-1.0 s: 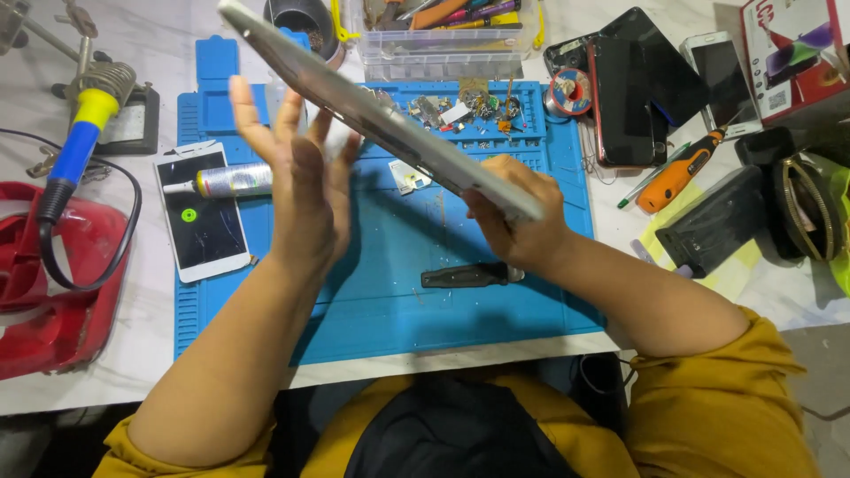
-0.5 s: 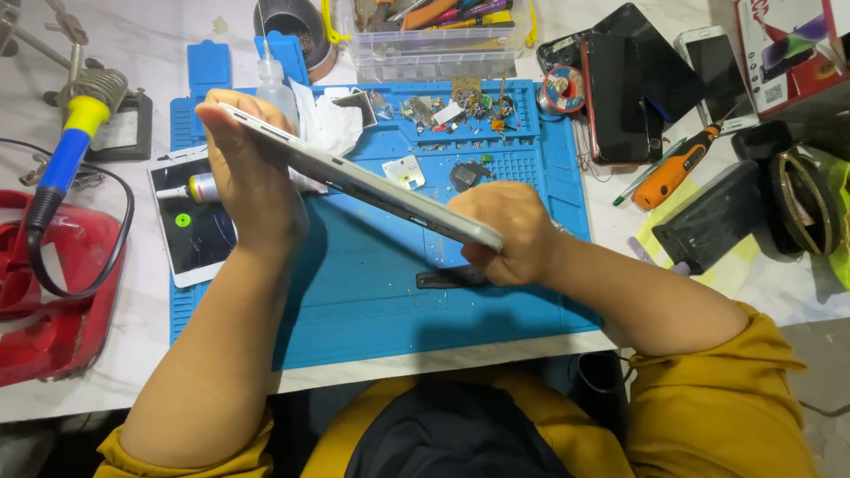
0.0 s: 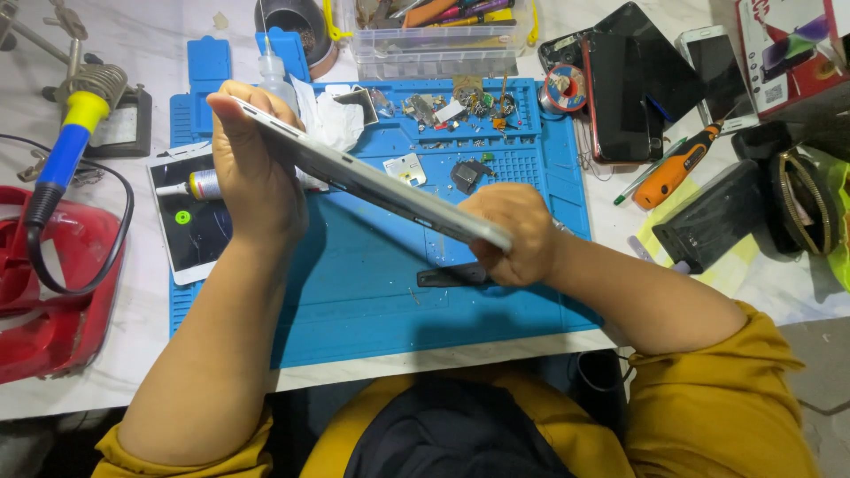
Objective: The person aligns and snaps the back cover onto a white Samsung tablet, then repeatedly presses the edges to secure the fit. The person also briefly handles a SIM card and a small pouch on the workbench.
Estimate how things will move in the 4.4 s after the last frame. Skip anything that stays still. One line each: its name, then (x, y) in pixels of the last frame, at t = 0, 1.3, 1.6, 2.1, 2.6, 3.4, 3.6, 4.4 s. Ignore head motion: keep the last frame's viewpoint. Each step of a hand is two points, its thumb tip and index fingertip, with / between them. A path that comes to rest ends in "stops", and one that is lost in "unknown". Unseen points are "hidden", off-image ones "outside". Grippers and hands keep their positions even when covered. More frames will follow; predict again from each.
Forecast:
white tablet back cover: (365, 178) (402, 90) (333, 134) (345, 139) (363, 142) (367, 136) (366, 136) (399, 137)
silver tablet frame: (376, 174) (406, 93) (339, 134) (354, 138) (371, 141) (375, 135) (376, 136) (445, 133)
left hand: (209, 107)/(266, 121) (367, 183)/(260, 51) (418, 204)/(363, 118) (421, 206)/(308, 93) (437, 223)/(332, 93) (433, 240)/(358, 98) (434, 247)/(368, 100) (454, 234)/(343, 95)
right hand: (477, 243)/(459, 226) (517, 113)/(501, 97) (440, 185)/(430, 186) (435, 265)/(437, 234) (440, 273)/(450, 262) (444, 276)/(450, 273) (444, 278)/(449, 273) (449, 258)/(447, 249)

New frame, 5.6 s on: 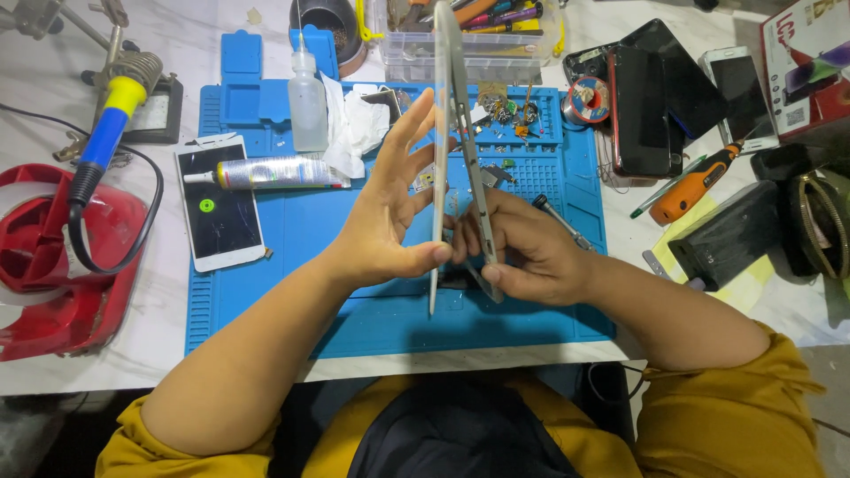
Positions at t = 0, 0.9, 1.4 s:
white tablet back cover: (438, 153) (368, 123) (390, 141)
silver tablet frame: (470, 153) (383, 121) (398, 135)
left hand: (450, 249)/(433, 101) (437, 183)/(300, 92) (467, 238)/(322, 101)
right hand: (483, 273)/(488, 276) (466, 236)/(495, 236) (466, 257)/(507, 251)

